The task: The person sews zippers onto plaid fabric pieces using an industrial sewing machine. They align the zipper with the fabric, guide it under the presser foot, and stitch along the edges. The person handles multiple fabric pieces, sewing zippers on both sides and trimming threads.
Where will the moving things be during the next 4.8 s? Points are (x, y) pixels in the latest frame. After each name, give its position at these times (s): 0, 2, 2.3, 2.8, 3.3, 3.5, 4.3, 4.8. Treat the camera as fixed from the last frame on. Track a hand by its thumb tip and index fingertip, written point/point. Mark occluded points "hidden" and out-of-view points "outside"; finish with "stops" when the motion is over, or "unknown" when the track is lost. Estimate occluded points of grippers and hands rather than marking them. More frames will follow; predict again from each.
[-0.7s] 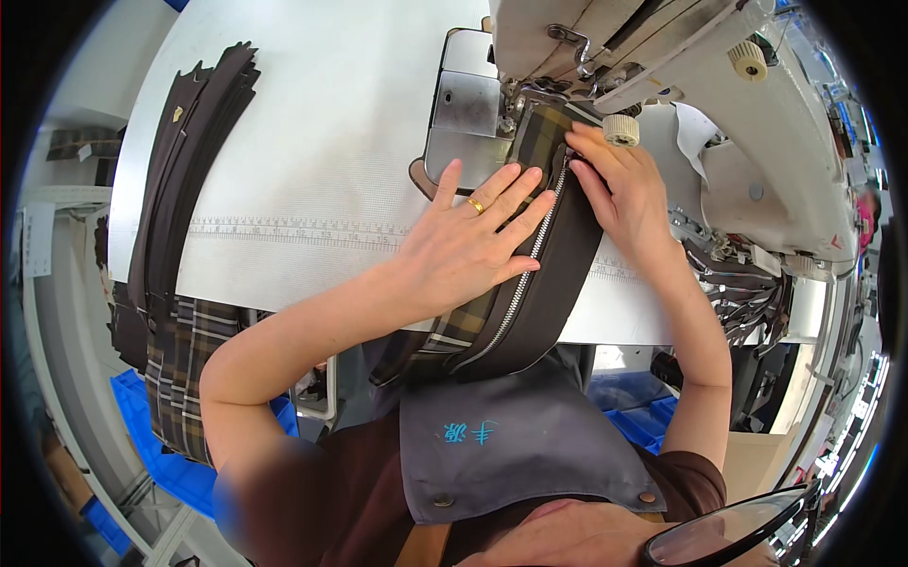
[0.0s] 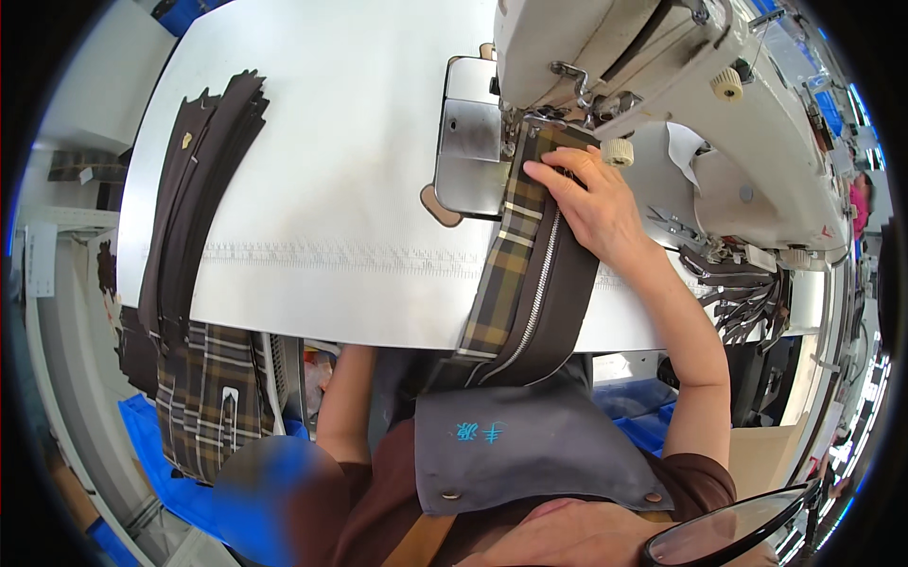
plaid fabric piece with zipper and brown strip: (531, 262) (535, 263) (521, 280) (557, 243) stops
round metal bobbin case: hidden hidden (373, 379) (482, 338) (518, 320) (521, 316) (530, 320) (523, 313)
right hand: (554, 194)/(545, 171) (563, 194)/(558, 165) (523, 270)/(506, 246) (528, 343)/(514, 297) (533, 329)/(515, 272) (538, 327)/(515, 269) (523, 325)/(517, 306) (567, 262)/(546, 295)

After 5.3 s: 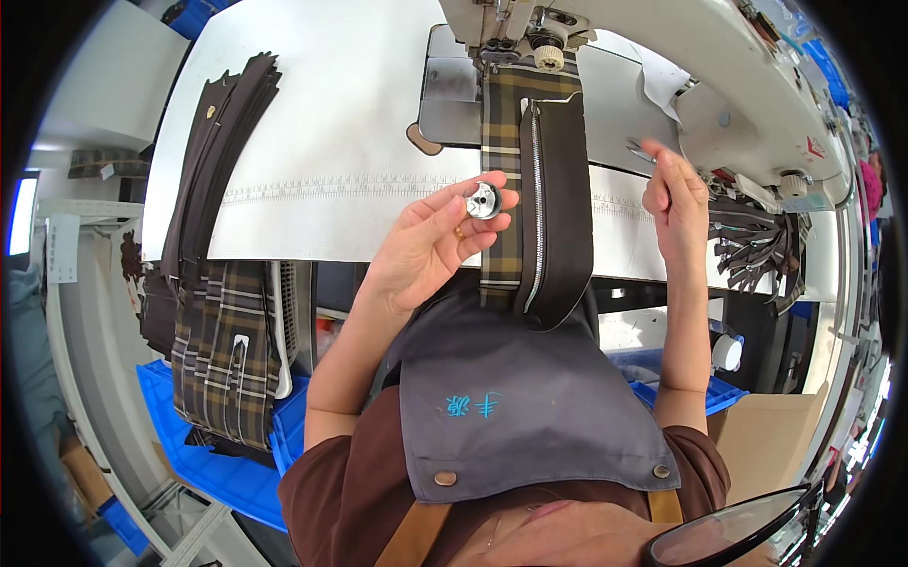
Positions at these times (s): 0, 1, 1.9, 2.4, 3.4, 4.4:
round metal bobbin case: (482, 201) (497, 202) (538, 190) (552, 201) (544, 197) hidden
metal thread snips: (643, 152) (643, 152) (665, 223) (600, 218) (604, 214) (669, 178)
left hand: (455, 196)/(493, 176) (475, 201)/(505, 177) (511, 185)/(540, 163) (531, 201)/(551, 168) (515, 198)/(540, 164) (498, 321)/(523, 314)
right hand: (670, 149)/(640, 145) (610, 192)/(606, 151) (644, 229)/(650, 192) (601, 240)/(615, 202) (596, 239)/(602, 202) (608, 241)/(605, 229)

